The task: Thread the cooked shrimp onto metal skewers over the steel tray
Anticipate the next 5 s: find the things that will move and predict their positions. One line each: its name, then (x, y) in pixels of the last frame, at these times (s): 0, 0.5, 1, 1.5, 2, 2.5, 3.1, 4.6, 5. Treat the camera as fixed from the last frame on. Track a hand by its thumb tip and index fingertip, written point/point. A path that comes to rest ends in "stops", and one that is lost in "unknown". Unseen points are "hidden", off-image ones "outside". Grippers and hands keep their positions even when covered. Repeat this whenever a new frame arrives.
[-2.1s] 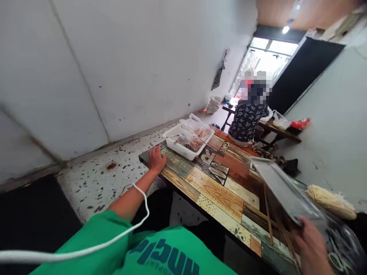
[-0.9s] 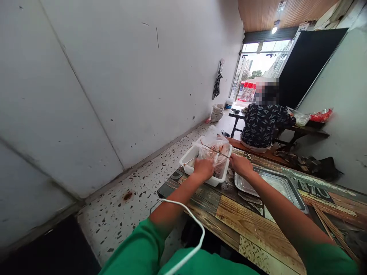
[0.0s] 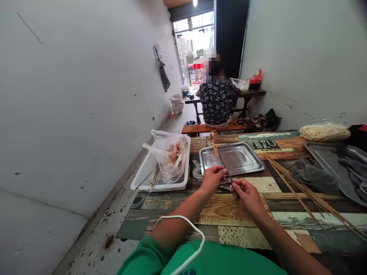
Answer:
metal skewer with one shrimp: (217, 150) (216, 157) (216, 160) (215, 155) (209, 150) (215, 153) (222, 157) stops
long metal skewers: (225, 168) (228, 175) (227, 175) (226, 173) (241, 200) (263, 193) (240, 187) (223, 194) (224, 197)
bunch of bamboo skewers: (307, 195) (307, 195) (307, 195) (307, 195) (307, 195) (307, 195) (307, 195) (299, 174) (356, 159)
left hand: (229, 168)/(226, 169) (227, 172)/(226, 173) (226, 173)/(224, 174) (223, 169)/(222, 170) (218, 161)/(215, 163) unknown
right hand: (232, 182)/(232, 184) (232, 183)/(233, 187) (232, 186)/(234, 190) (231, 193)/(233, 201) (251, 219)/(255, 232) (271, 214)/(271, 223) (251, 212)/(250, 222) (307, 186)/(304, 186) (314, 161)/(311, 175)

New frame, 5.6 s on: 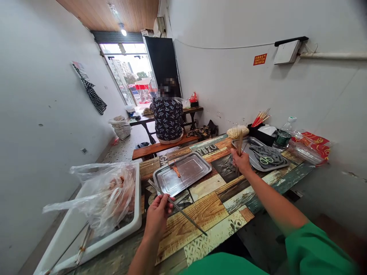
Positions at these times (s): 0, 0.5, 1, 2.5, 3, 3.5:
long metal skewers: (182, 212) (180, 214) (181, 212) (227, 190) (231, 198) (231, 198)
bunch of bamboo skewers: (243, 146) (242, 146) (244, 156) (278, 165) (247, 174) (223, 188)
left hand: (170, 194)/(168, 197) (169, 195)/(166, 198) (170, 194)/(167, 197) (224, 172)/(223, 173) (229, 182)/(232, 177) (220, 188)/(221, 191)

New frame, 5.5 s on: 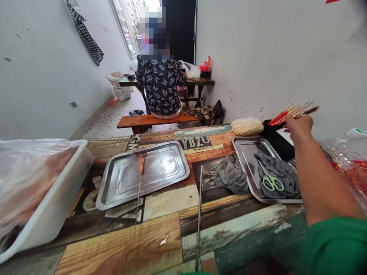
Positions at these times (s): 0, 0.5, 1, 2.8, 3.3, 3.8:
translucent plastic bag: (29, 183) (29, 183) (29, 183) (29, 178) outside (40, 183)
pile of cooked shrimp: (46, 176) (46, 176) (46, 176) (35, 190) (11, 195) (49, 190)
right hand: (292, 114)/(290, 119) (208, 204)/(212, 209) (197, 182)/(198, 176) (15, 152)/(39, 159) unknown

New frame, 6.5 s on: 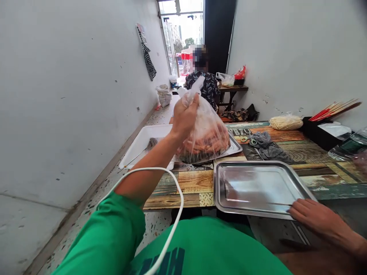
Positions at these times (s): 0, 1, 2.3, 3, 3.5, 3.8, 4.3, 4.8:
large steel tray: (264, 188) (211, 173) stops
translucent plastic bag: (202, 130) (255, 157) (214, 163) (211, 171) (209, 168) (211, 166) (215, 160) (217, 168)
pile of cooked shrimp: (204, 144) (256, 168) (217, 164) (213, 166) (212, 168) (212, 170) (216, 160) (219, 170)
left hand: (198, 92)/(198, 101) (253, 145)/(256, 143) (206, 178)/(211, 173) (179, 177)/(175, 167) (194, 177)/(191, 170) (198, 171)/(196, 167) (193, 162)/(197, 162) (197, 164)/(195, 157)

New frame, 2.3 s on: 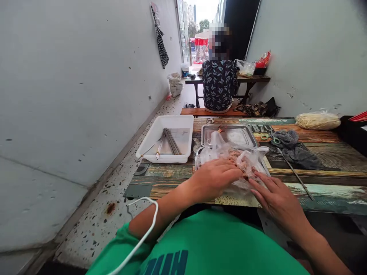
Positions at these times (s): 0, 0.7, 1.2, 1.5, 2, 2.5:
translucent plastic bag: (235, 162) (230, 170) (227, 166) (228, 164) (233, 158) (234, 166)
pile of cooked shrimp: (238, 163) (232, 164) (229, 166) (229, 168) (234, 158) (237, 169)
left hand: (229, 178)/(235, 174) (196, 173)/(192, 162) (210, 174)/(206, 166) (214, 167)/(212, 164) (209, 158)/(213, 159) (213, 161)/(210, 152)
right hand: (257, 190)/(252, 181) (267, 164)/(260, 161) unknown

